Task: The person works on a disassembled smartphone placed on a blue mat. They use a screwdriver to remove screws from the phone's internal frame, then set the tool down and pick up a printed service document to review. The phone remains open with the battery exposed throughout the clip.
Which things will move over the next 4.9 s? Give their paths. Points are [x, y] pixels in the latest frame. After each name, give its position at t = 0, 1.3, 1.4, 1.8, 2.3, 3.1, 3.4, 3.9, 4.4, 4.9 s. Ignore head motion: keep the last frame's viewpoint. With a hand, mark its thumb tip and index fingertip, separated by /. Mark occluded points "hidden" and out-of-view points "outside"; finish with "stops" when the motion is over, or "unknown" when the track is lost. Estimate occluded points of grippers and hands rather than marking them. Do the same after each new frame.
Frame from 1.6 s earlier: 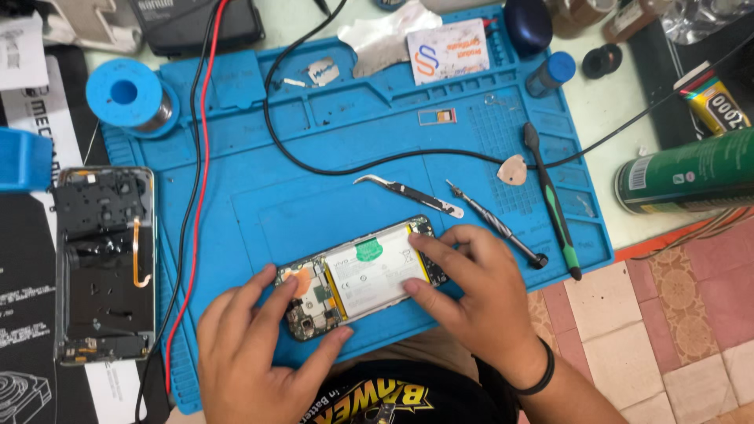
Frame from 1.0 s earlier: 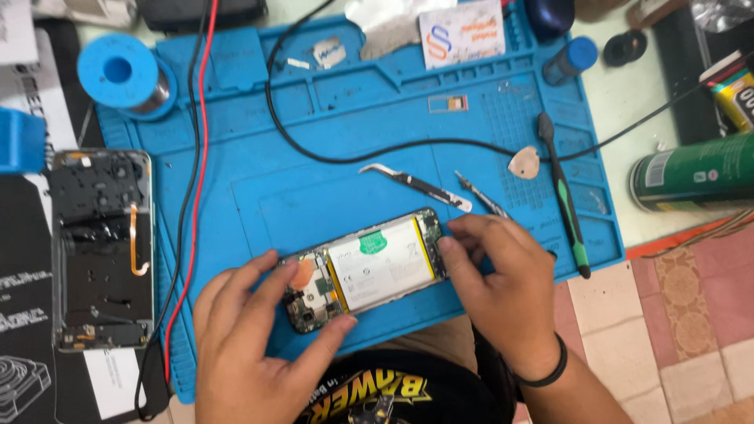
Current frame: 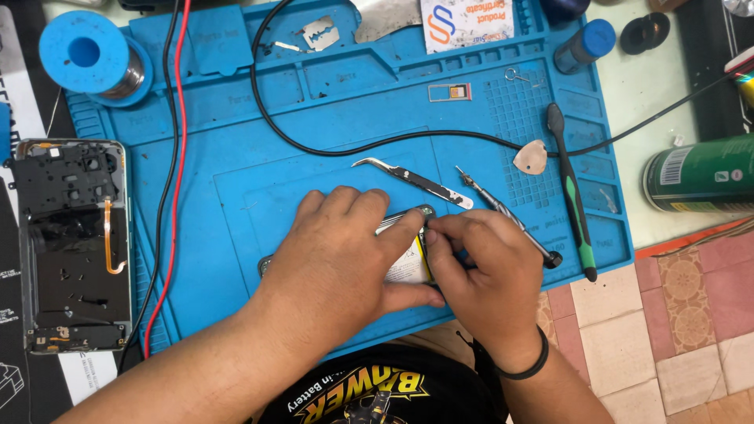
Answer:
opened smartphone with exposed white battery: [403, 259] [397, 276] [396, 277] [395, 280] [389, 277] [385, 272] [385, 273] [393, 279] [401, 282] [404, 282]
left hand: [434, 307]/[418, 216] [419, 208]/[402, 194] [421, 206]/[404, 193] [421, 211]/[400, 196] [414, 212]/[398, 190] [418, 216]/[388, 190] [418, 214]/[390, 191] [424, 218]/[392, 194] [426, 218]/[396, 193] [427, 217]/[401, 193]
right hand: [432, 233]/[438, 225] [446, 224]/[458, 193] [448, 223]/[459, 194] [443, 229]/[453, 197] [444, 230]/[456, 194] [442, 231]/[454, 197] [441, 233]/[457, 198] [451, 233]/[471, 192] [455, 228]/[484, 184] [455, 229]/[482, 187]

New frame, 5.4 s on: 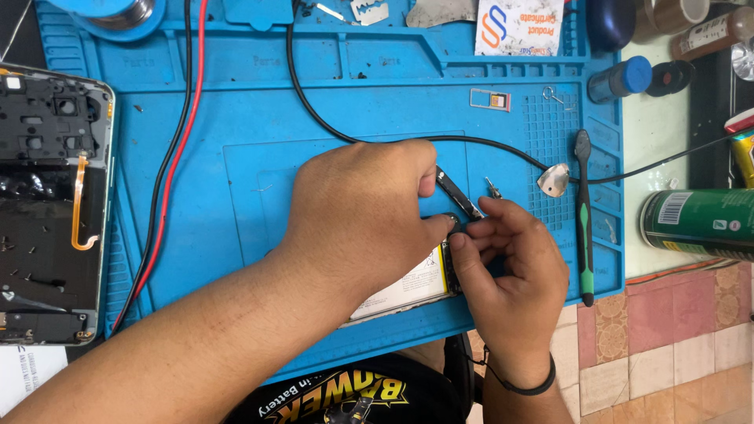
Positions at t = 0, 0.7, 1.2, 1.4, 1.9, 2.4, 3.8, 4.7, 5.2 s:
right hand: [456, 235]/[487, 200] [458, 240]/[474, 219] [460, 238]/[470, 227] [460, 237]/[472, 227] [460, 242]/[469, 221] [463, 241]/[469, 222] [466, 265]/[460, 246] [460, 262]/[456, 236] [468, 261]/[454, 237]

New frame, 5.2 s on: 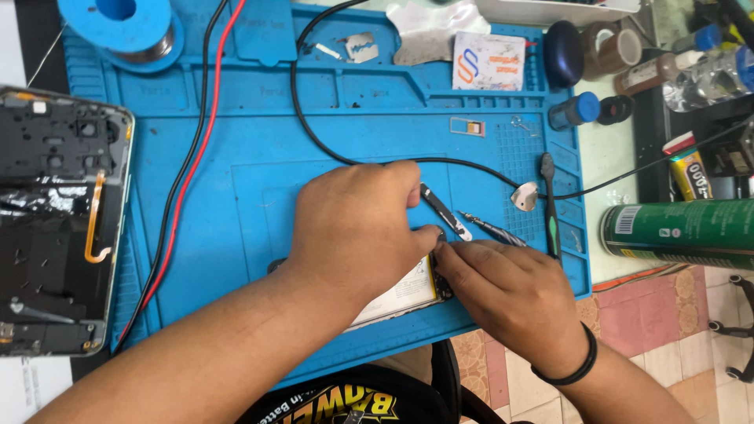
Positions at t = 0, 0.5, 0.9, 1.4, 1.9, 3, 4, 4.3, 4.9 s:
opened smartphone with exposed white battery: [401, 293] [405, 295] [399, 295] [385, 288] [370, 284] [365, 280] [361, 279] [366, 268] [364, 275]
left hand: [431, 236]/[410, 205] [430, 229]/[411, 209] [430, 231]/[410, 208] [426, 222]/[408, 197] [416, 217]/[402, 188] [417, 222]/[396, 196] [420, 219]/[397, 190] [387, 278]/[359, 232] [349, 342]/[262, 257]
right hand: [453, 272]/[439, 249] [450, 275]/[443, 253] [450, 276]/[442, 254] [451, 275]/[444, 253] [444, 268]/[439, 238] [464, 256]/[474, 232] [396, 319]/[430, 240] [414, 302]/[431, 233] [409, 290]/[429, 237]

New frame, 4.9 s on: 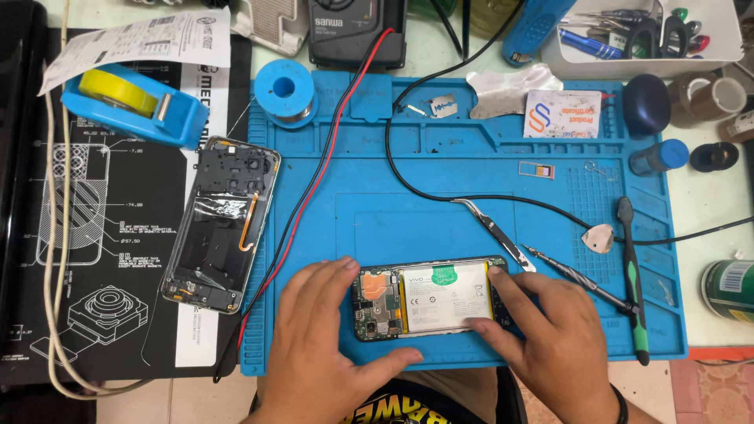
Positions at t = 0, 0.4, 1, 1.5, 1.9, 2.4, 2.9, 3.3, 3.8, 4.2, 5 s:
opened smartphone with exposed white battery: [431, 298] [430, 300] [424, 298] [419, 298] [417, 302] [416, 304] [417, 302] [418, 298] [422, 295] [434, 293] [432, 315]
left hand: [412, 356]/[348, 267] [413, 355]/[347, 263] [403, 348]/[344, 261] [396, 354]/[340, 263] [385, 354]/[335, 266] [389, 356]/[338, 269] [395, 359]/[339, 266] [393, 352]/[339, 259] [401, 346]/[338, 252] [407, 343]/[344, 250] [414, 339]/[386, 279]
right hand: [474, 321]/[498, 272] [476, 324]/[498, 273] [465, 343]/[491, 275] [490, 359]/[515, 280] [462, 356]/[486, 285] [458, 348]/[481, 279] [461, 339]/[483, 278] [457, 334]/[484, 272] [451, 320]/[486, 270] [485, 309]/[507, 257] [247, 241]/[243, 228]

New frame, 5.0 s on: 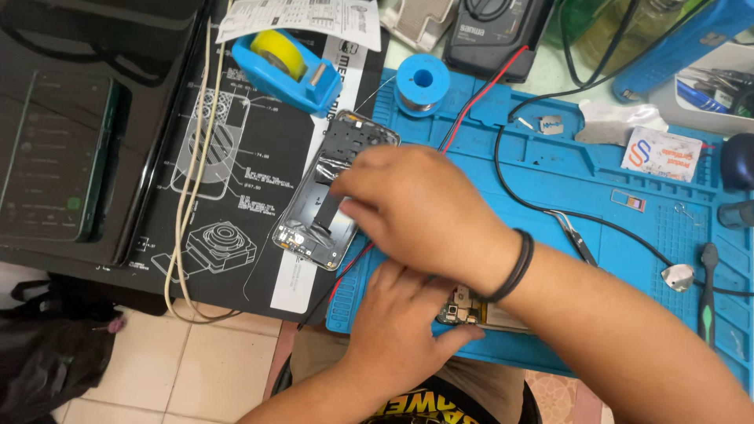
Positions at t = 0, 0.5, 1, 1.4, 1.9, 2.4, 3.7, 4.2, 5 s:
opened smartphone with exposed white battery: [501, 316] [516, 279] [515, 280] [516, 281] [454, 308] [499, 298] [497, 298] [498, 299] [491, 299]
small black speaker cover module: [312, 247] [292, 236] [296, 242] [353, 254] [458, 274] [534, 301] [612, 313] [566, 308] [561, 306]
left hand: [476, 336]/[461, 273] [472, 323]/[465, 267] [469, 319]/[467, 271] [463, 319]/[462, 273] [467, 330]/[455, 282] [463, 334]/[447, 280] [459, 331]/[439, 262] [459, 332]/[436, 257] [458, 332]/[432, 255]
right hand: [352, 209]/[351, 196] [332, 262]/[322, 248] [327, 266]/[330, 246] [323, 258]/[315, 243] [478, 286]/[492, 277] [523, 367]/[554, 320] [630, 319]/[629, 288] [574, 310]/[569, 284] [558, 326]/[561, 280]

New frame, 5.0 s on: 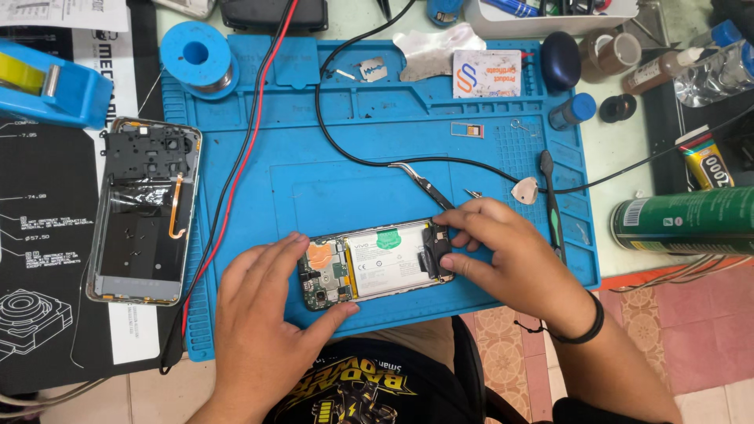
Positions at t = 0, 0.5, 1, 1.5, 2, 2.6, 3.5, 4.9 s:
silver precision screwdriver: [476, 196] [476, 196] [476, 196] [476, 196] [476, 196] [476, 196] [476, 196] [508, 226]
left hand: [351, 306]/[300, 240] [346, 305]/[293, 236] [347, 306]/[297, 239] [346, 310]/[299, 248] [343, 317]/[298, 255] [341, 317]/[299, 258] [344, 314]/[299, 253] [343, 312]/[297, 251]
right hand: [445, 265]/[438, 221] [443, 267]/[435, 220] [444, 271]/[436, 216] [445, 272]/[450, 242] [447, 277]/[446, 249] [446, 305]/[453, 276] [437, 288]/[436, 258] [507, 238]/[518, 225]

